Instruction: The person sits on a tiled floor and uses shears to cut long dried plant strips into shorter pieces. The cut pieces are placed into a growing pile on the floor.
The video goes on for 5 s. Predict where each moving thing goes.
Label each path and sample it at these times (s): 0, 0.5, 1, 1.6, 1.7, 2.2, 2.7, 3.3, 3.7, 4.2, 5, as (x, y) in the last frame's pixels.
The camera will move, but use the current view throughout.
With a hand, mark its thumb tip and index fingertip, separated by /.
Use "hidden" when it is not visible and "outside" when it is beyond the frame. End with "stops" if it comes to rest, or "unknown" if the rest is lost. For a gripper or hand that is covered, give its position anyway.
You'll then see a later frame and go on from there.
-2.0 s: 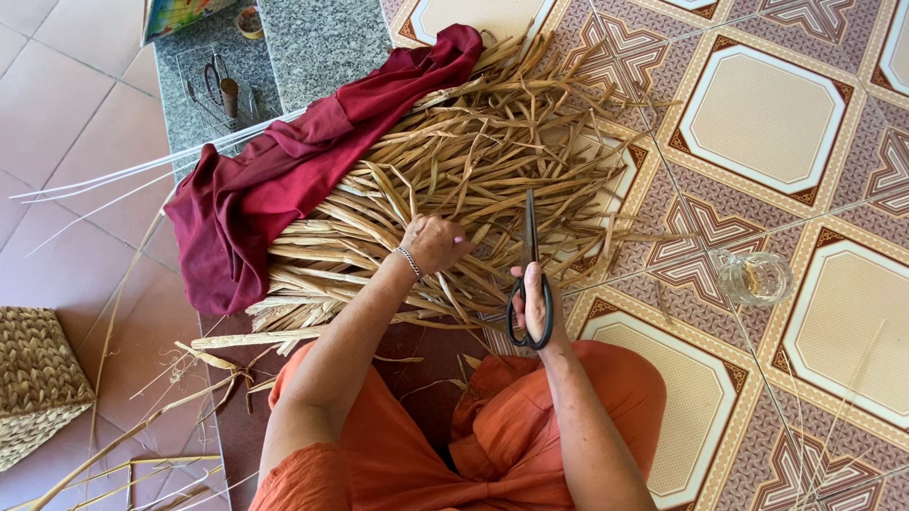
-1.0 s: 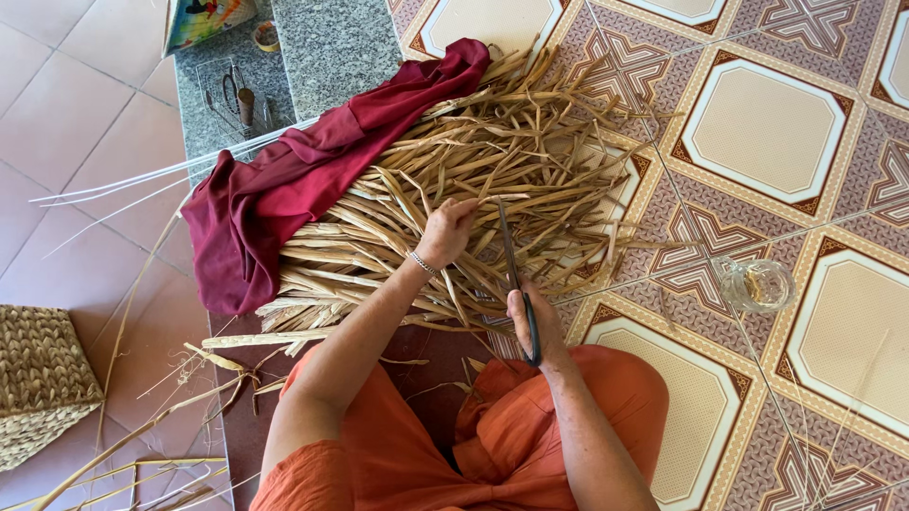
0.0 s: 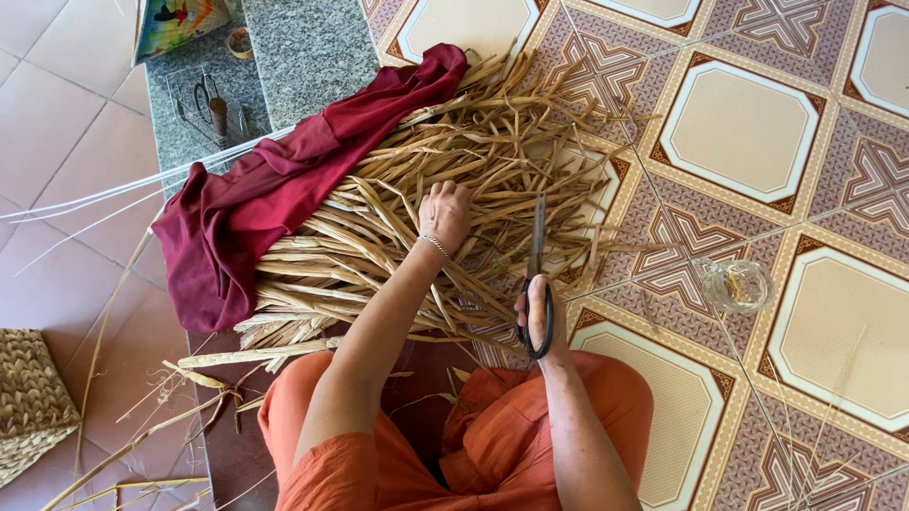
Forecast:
large black-handled shears: (535, 281) (514, 280) (529, 278) (508, 282) (496, 276) (438, 250) (438, 235) (451, 248) (472, 231) (497, 250) (515, 264)
pale curved dried strip: hidden hidden hidden (426, 140) (422, 142) (402, 149) (402, 155) (406, 150) (423, 187) hidden hidden
left hand: (468, 207)/(463, 198) (476, 233)/(476, 226) (443, 180)/(450, 177) (406, 162)/(401, 153) (399, 170)/(395, 159) (387, 180)/(381, 174) (392, 183)/(380, 184) (381, 179)/(384, 179) (403, 200)/(398, 201) (420, 177)/(415, 163) (452, 226)/(446, 221)
right hand: (541, 277)/(520, 279) (514, 283)/(505, 287) (526, 283)/(513, 281) (506, 291)/(498, 276) (494, 287)/(486, 271) (432, 253)/(430, 253) (431, 238)/(432, 242) (448, 265)/(447, 238) (470, 237)/(458, 230) (498, 254)/(488, 247) (516, 264)/(501, 264)

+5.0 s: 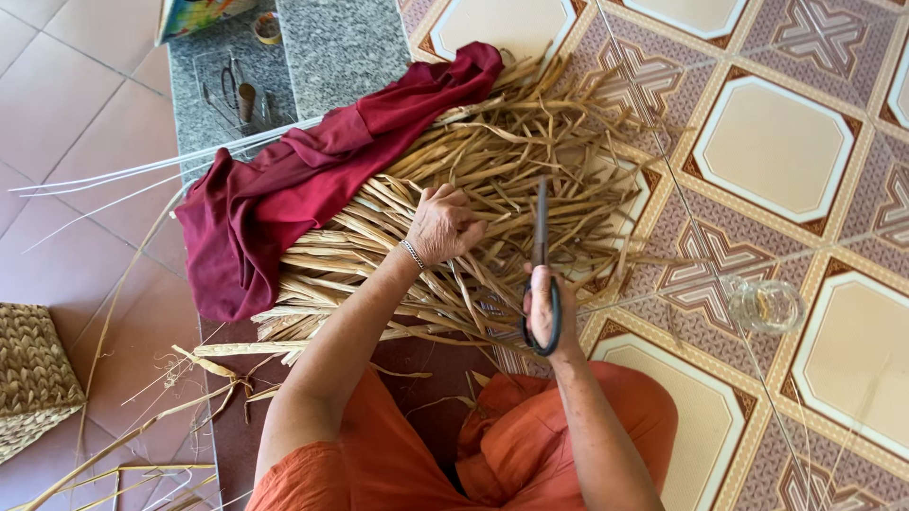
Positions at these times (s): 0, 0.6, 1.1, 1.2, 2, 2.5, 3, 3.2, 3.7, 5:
large black-handled shears: (541, 270) (559, 284) (637, 282) (605, 287) (607, 291) (583, 278) (599, 276) (613, 278) (641, 282) (618, 316)
small bunch of dried strips: hidden (497, 216) (521, 228) (516, 197) (548, 187) (532, 199) (520, 196) (521, 205) (507, 212) (491, 210)
left hand: (477, 229)/(472, 224) (482, 218)/(479, 206) (503, 245)/(490, 236) (500, 224)/(492, 215) (531, 214)/(530, 192) (524, 228)/(522, 202) (513, 214)/(521, 204) (511, 220)/(522, 213) (519, 249)/(518, 202) (501, 213)/(504, 209)
right hand: (544, 270)/(525, 269) (565, 277)/(546, 295) (653, 283)/(607, 279) (623, 284)/(586, 288) (593, 305)/(613, 268) (561, 297)/(593, 263) (587, 297)/(583, 268) (625, 299)/(603, 258) (649, 298)/(616, 271) (634, 334)/(595, 300)

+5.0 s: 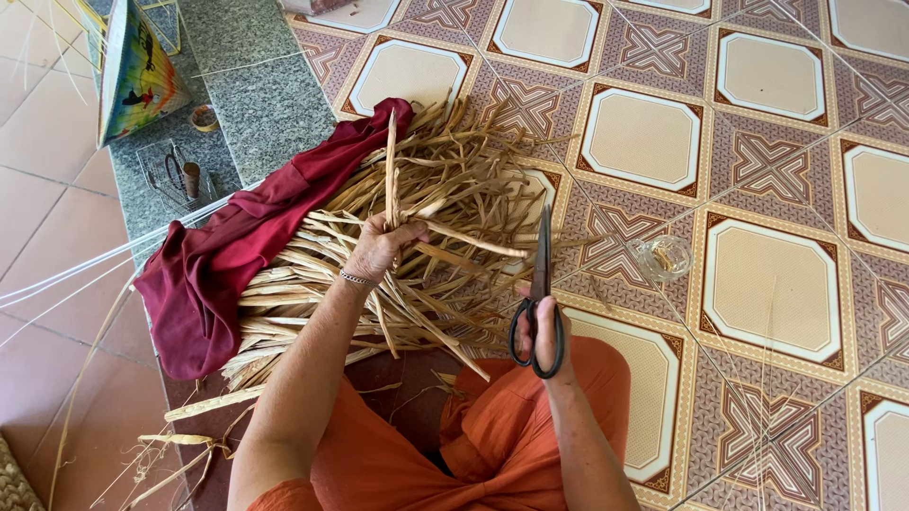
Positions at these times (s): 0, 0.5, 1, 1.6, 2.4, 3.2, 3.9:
large black-handled shears: (540, 291) (556, 260) (578, 280) (560, 267) (616, 244) (521, 316) (521, 287)
small bunch of dried strips: (415, 227) (415, 232) (434, 249) (445, 241) (445, 247) (420, 218) (454, 251)
left hand: (424, 227)/(425, 224) (417, 242)/(421, 228) (441, 237)/(446, 232) (430, 244)/(442, 231) (427, 249)/(440, 237) (413, 206)/(418, 194) (465, 241)/(470, 218)
right hand: (554, 299)/(520, 287) (591, 265)/(532, 252) (587, 291)/(557, 273) (588, 289)/(545, 258) (634, 273)/(591, 242) (562, 312)/(495, 325) (534, 303)/(505, 278)

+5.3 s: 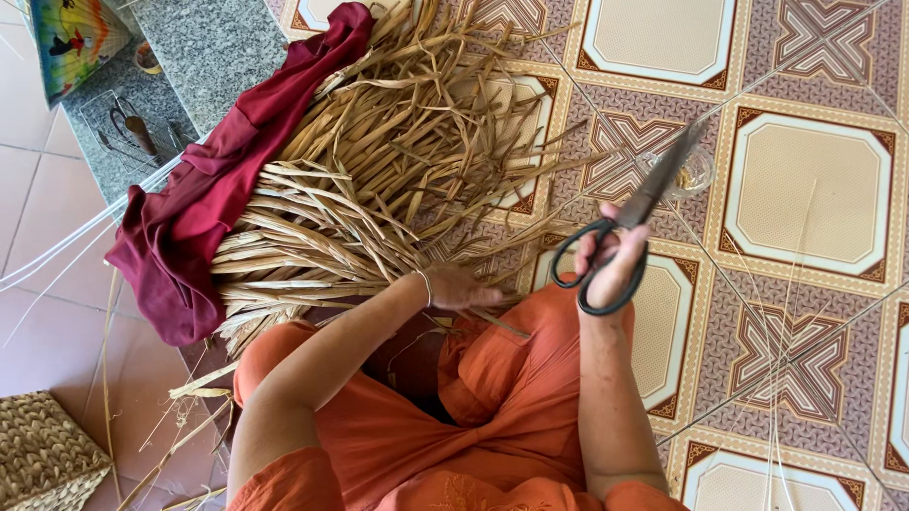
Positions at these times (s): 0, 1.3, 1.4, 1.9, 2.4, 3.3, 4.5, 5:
large black-handled shears: (629, 217) (534, 205) (530, 207) (497, 230) (493, 236) (526, 217) (561, 210) (572, 206)
pale folded dried strip: hidden (464, 157) (461, 156) (446, 160) (458, 172) (468, 169) hidden hidden
left hand: (496, 302)/(487, 301) (448, 187)/(448, 185) (449, 188)/(448, 184) (440, 197)/(433, 195) (442, 319)/(467, 272) (444, 197)/(443, 196) (455, 226)/(455, 182) (483, 215)/(492, 205)
right hand: (647, 235)/(605, 207) (538, 209)/(523, 207) (536, 216)/(522, 209) (501, 237)/(494, 240) (492, 237)/(486, 245) (527, 220)/(512, 226) (583, 204)/(544, 213) (592, 206)/(552, 207)

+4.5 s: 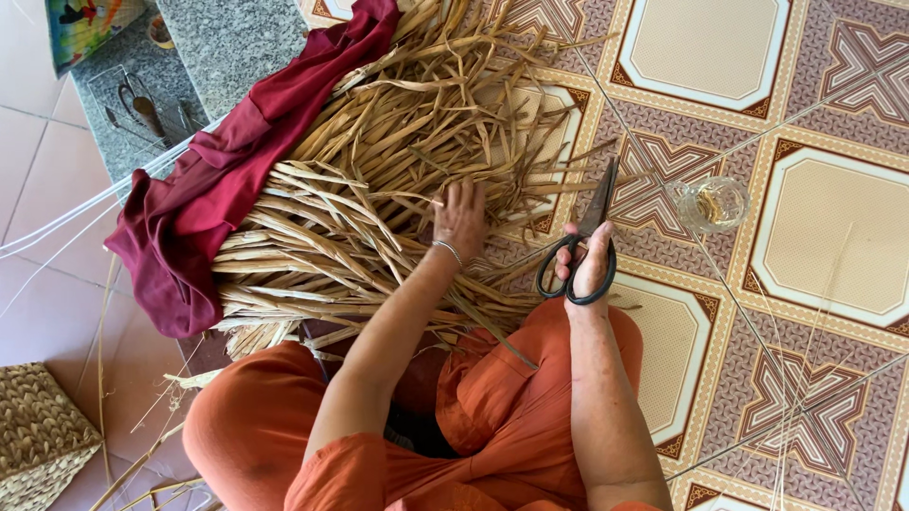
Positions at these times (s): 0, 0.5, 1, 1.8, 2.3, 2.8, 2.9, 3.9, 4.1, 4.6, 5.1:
large black-handled shears: (589, 229) (602, 226) (590, 227) (526, 245) (578, 229) (578, 236) (578, 233) (571, 240) (576, 239) (568, 243) (581, 240)
forked dried plant strip: hidden hidden hidden hidden hidden (537, 130) (524, 118) (554, 176) (547, 189) (513, 161) (514, 179)
left hand: (476, 230)/(481, 185) (506, 221)/(516, 211) (502, 200)/(492, 194) (497, 195)/(499, 180) (508, 195)/(510, 193) (512, 175)/(509, 168) (509, 170)/(514, 158) (512, 195)/(517, 183) (515, 200)/(520, 186) (480, 178)/(489, 180) (505, 203)/(512, 195)
right hand: (614, 226)/(571, 228) (624, 229)/(580, 223) (605, 228)/(566, 225) (518, 258)/(524, 247) (584, 233)/(557, 233) (588, 238)/(558, 236) (585, 240)/(561, 233) (564, 256)/(575, 226) (573, 249)/(567, 230) (569, 260)/(558, 229) (585, 256)/(561, 236)

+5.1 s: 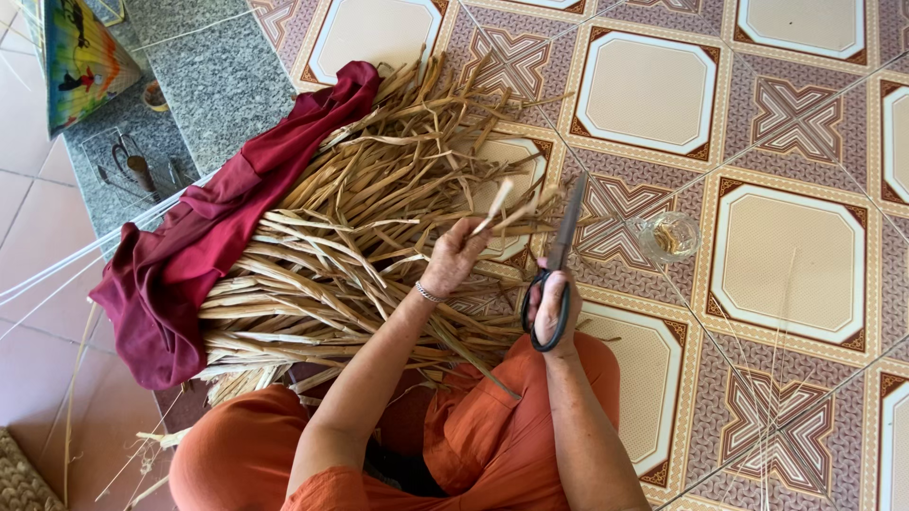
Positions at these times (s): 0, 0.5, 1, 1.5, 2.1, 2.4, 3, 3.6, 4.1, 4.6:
large black-handled shears: (557, 265) (563, 261) (562, 266) (543, 258) (554, 255) (566, 257) (548, 261) (594, 268) (560, 261) (527, 272)
wide bent dried strip: hidden hidden (514, 200) (508, 200) (499, 240) (503, 228) (490, 214) hidden hidden hidden
left hand: (485, 235)/(490, 228) (497, 258)/(500, 255) (503, 224)/(501, 220) (480, 220)/(490, 221) (468, 252)/(477, 260) (468, 244)/(477, 252) (459, 235)/(469, 239) (509, 289)/(515, 285) (467, 236)/(475, 223) (484, 221)/(483, 218)
right hand: (561, 279)/(538, 263) (580, 262)/(541, 260) (580, 266)/(541, 266) (579, 273)/(522, 251) (596, 273)/(530, 247) (587, 281)/(549, 247) (568, 285)/(538, 248) (610, 279)/(576, 257) (572, 263)/(539, 262) (528, 274)/(518, 281)

